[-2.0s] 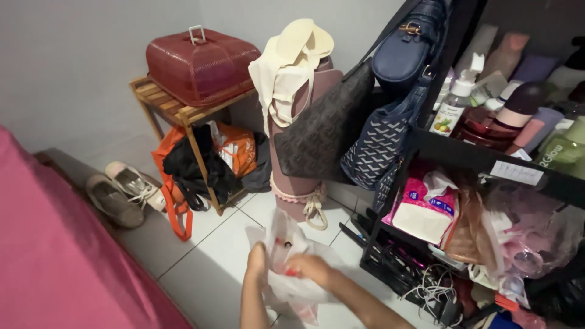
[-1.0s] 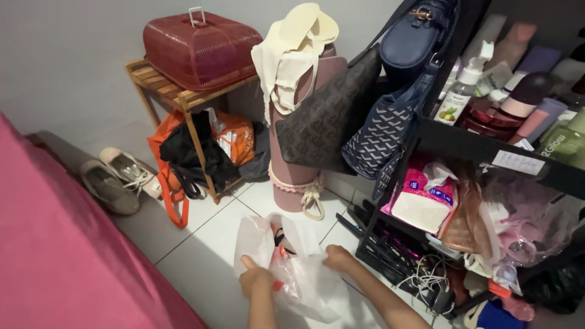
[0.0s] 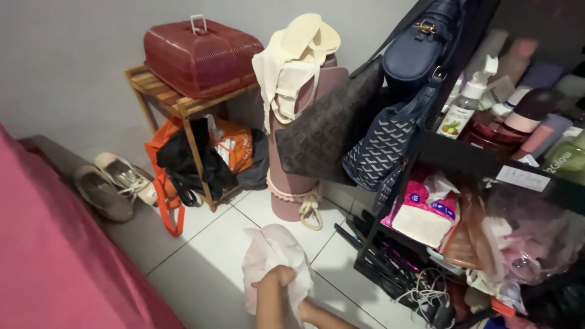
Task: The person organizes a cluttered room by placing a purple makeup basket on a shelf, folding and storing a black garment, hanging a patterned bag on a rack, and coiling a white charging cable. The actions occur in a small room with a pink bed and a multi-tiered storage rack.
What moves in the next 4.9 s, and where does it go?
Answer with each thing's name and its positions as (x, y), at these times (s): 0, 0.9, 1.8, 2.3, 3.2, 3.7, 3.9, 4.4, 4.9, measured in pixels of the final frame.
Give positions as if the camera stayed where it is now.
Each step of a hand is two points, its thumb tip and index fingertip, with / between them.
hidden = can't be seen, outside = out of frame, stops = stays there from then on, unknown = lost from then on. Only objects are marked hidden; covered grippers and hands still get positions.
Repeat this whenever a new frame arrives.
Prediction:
white plastic bag: (276, 260) (274, 266) (277, 254) (270, 250) (210, 228) (196, 210) (198, 209) (190, 224) (190, 224)
left hand: (292, 288)/(285, 289) (277, 246)/(280, 258) (277, 256)/(267, 253) (256, 247)/(254, 259) (199, 235)/(191, 243) (197, 220)/(184, 225) (208, 222)/(191, 221) (203, 232)/(179, 233) (282, 269)/(265, 262)
right hand: (284, 307)/(277, 295) (294, 268)/(291, 265) (295, 299)/(290, 269) (285, 276)/(276, 259) (232, 246)/(219, 239) (215, 233)/(205, 224) (216, 230)/(209, 221) (234, 259)/(230, 243) (314, 292)/(313, 271)

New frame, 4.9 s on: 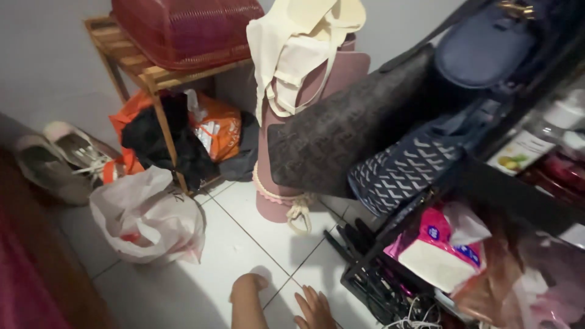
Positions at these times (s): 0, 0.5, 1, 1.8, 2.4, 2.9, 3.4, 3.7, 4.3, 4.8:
left hand: (259, 287)/(240, 275) (284, 264)/(257, 256) (312, 276)/(279, 253) outside/(324, 327) outside outside outside outside outside outside
right hand: (293, 318)/(294, 292) (300, 307)/(304, 279) (307, 290)/(315, 260) outside/(372, 318) outside outside outside outside outside outside

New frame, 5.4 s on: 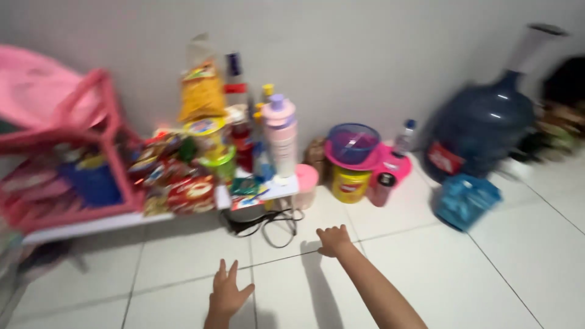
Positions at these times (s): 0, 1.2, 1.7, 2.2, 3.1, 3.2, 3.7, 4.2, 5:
left hand: (254, 286)/(235, 259) (322, 309)/(311, 276) (372, 323)/(366, 289) outside/(365, 296) outside/(371, 295) outside/(375, 292) outside outside outside
right hand: (320, 251)/(320, 233) (381, 294)/(381, 285) (402, 328)/(406, 322) outside outside outside outside outside outside

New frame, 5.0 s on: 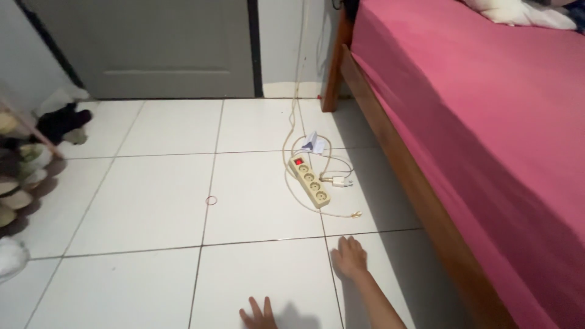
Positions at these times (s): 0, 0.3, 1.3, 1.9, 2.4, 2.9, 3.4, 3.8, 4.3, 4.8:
white charging cable with adapter: (333, 181) (333, 181) (318, 195) (291, 202) (237, 245) (238, 298) (215, 285) (222, 306) (215, 269) (178, 303)
left hand: (280, 322)/(261, 290) (276, 327)/(263, 296) outside/(264, 309) (268, 318)/(254, 322) (232, 307)/(166, 258) (132, 269)/(145, 280) (112, 253)/(120, 267) (42, 266)/(43, 256) (184, 275)/(175, 256) (215, 276)/(211, 247)
right hand: (333, 249)/(342, 235) (332, 243)/(345, 221) (332, 255)/(329, 238) (299, 226)/(298, 231) (247, 262)/(243, 259) (226, 289)/(230, 307) (198, 321)/(198, 256) (240, 288)/(264, 298) (223, 238)/(244, 248) (171, 270)/(186, 261)

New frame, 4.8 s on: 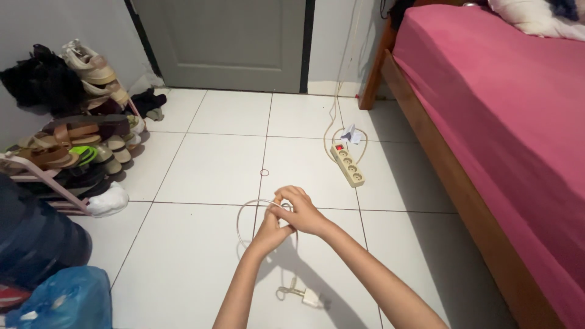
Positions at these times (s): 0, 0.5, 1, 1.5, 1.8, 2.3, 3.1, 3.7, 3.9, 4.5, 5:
white charging cable with adapter: (274, 233) (278, 250) (263, 229) (256, 222) (286, 219) (276, 213) (273, 224) (247, 252) (230, 259) (115, 223) outside
left hand: (293, 223)/(288, 204) (278, 188)/(287, 203) (245, 176)/(246, 194) (207, 189)/(210, 212) (274, 205)/(279, 215) (277, 214)/(285, 215) (260, 209)/(259, 204) (219, 225)/(225, 220) (199, 234)/(202, 236) (81, 223)/(90, 227) outside
right hand: (272, 208)/(280, 205) (321, 187)/(320, 189) (283, 244)/(294, 270) (307, 211)/(319, 224) (301, 196)/(300, 203) (277, 204)/(275, 210) (277, 194)/(279, 195) (199, 222)/(210, 216) (202, 214)/(209, 200) (122, 202)/(114, 208) outside

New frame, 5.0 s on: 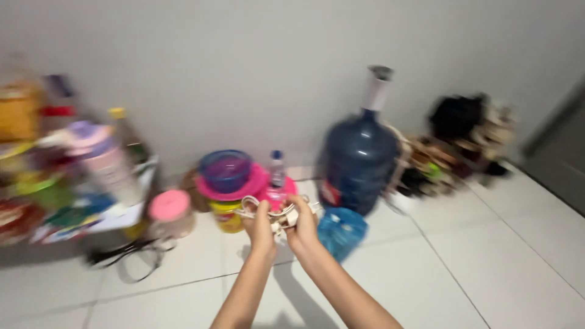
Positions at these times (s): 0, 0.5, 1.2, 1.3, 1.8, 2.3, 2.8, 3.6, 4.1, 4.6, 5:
white charging cable with adapter: (279, 215) (84, 256) outside outside outside outside hidden hidden hidden hidden hidden
left hand: (265, 202)/(258, 201) (28, 242)/(26, 253) outside outside outside unknown
right hand: (292, 196)/(293, 199) (104, 223)/(98, 228) outside outside outside unknown

